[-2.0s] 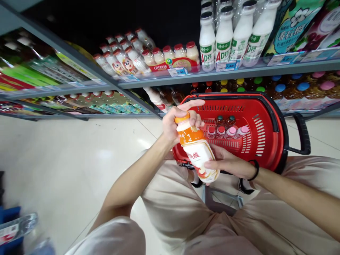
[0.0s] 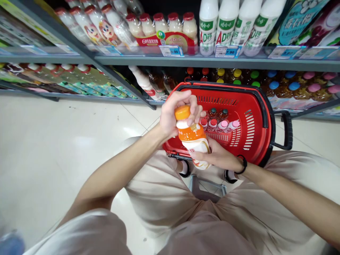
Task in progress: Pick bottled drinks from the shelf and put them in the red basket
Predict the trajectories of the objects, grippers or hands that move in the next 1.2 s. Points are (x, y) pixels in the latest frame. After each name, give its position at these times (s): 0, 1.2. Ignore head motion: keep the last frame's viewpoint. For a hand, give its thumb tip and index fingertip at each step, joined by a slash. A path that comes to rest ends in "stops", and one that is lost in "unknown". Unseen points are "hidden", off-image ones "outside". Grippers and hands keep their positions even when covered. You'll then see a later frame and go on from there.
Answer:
left hand: (187, 74)/(190, 114) (171, 69)/(183, 105)
right hand: (189, 154)/(187, 145) (187, 161)/(186, 151)

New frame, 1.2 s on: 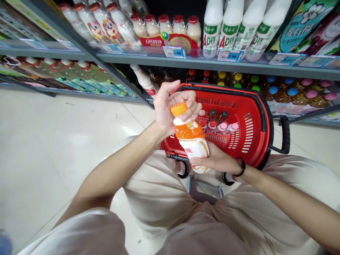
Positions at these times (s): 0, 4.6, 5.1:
orange-capped white and orange drink bottle: (192, 139) (202, 117) (202, 117)
left hand: (176, 71)/(186, 106) outside unknown

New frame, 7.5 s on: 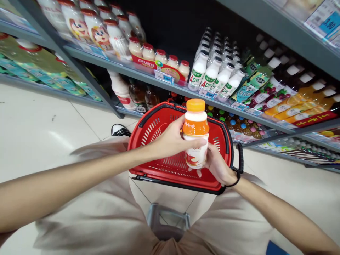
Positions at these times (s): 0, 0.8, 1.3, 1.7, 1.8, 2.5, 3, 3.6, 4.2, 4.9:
orange-capped white and orange drink bottle: (195, 135) (192, 129) (195, 125) (189, 133) (191, 133) (193, 139) (190, 139) (194, 141) (201, 146) (200, 146)
left hand: (206, 144)/(201, 127) (202, 128)/(199, 120) (201, 120)/(199, 111) (203, 129)/(195, 120) (202, 131)/(197, 119) (203, 140)/(198, 123) (202, 139)/(194, 121) (202, 144)/(196, 118) (204, 150)/(200, 124) (203, 152)/(199, 125)
right hand: (203, 141)/(189, 146) (189, 166)/(194, 152) (201, 159)/(196, 148) (194, 165)/(192, 146) (197, 165)/(192, 147) (190, 163)/(189, 152) (185, 166)/(185, 151) (185, 159)/(186, 149) (196, 168)/(188, 152) (196, 169)/(187, 157)

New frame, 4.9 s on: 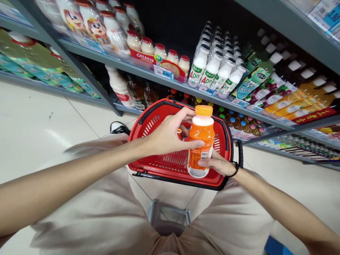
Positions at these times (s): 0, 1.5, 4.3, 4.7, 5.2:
orange-capped white and orange drink bottle: (201, 142) (201, 142) (202, 138) (193, 140) (193, 147)
right hand: (196, 164)/(188, 153) (195, 164)/(188, 151) (197, 163)/(189, 147) (185, 166)/(185, 150) (192, 173)/(183, 166)

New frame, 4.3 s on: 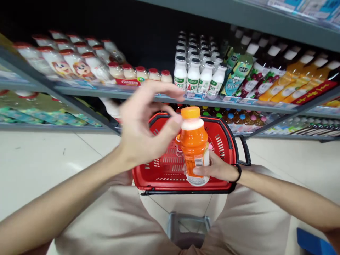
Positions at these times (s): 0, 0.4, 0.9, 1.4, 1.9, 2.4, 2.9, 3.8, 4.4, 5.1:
orange-capped white and orange drink bottle: (195, 147) (186, 153) (185, 161) (180, 162) (181, 161) (181, 161) (181, 161) (182, 159) (183, 159) (184, 153)
right hand: (192, 175)/(185, 159) (183, 179)/(182, 162) (189, 187)/(183, 180) (189, 191)/(180, 188) (190, 189)/(179, 187) (191, 190)/(183, 189) (191, 188)/(183, 186) (190, 185)/(182, 183) (191, 184)/(182, 179) (191, 166)/(184, 169)

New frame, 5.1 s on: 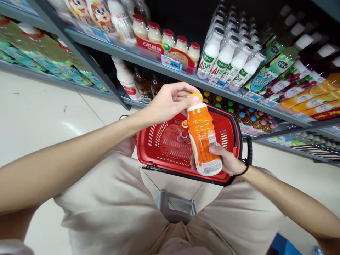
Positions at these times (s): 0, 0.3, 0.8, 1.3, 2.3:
orange-capped white and orange drink bottle: (203, 136) (199, 119) (203, 118) (204, 117) (204, 120)
left hand: (205, 100)/(199, 97) (192, 86)/(184, 83) (196, 91)/(192, 87) (189, 85)/(186, 84) (186, 90)/(178, 106)
right hand: (208, 151)/(196, 153) (211, 145)/(201, 132) (207, 144)/(211, 121) (224, 123)/(203, 127) (217, 136)/(217, 124)

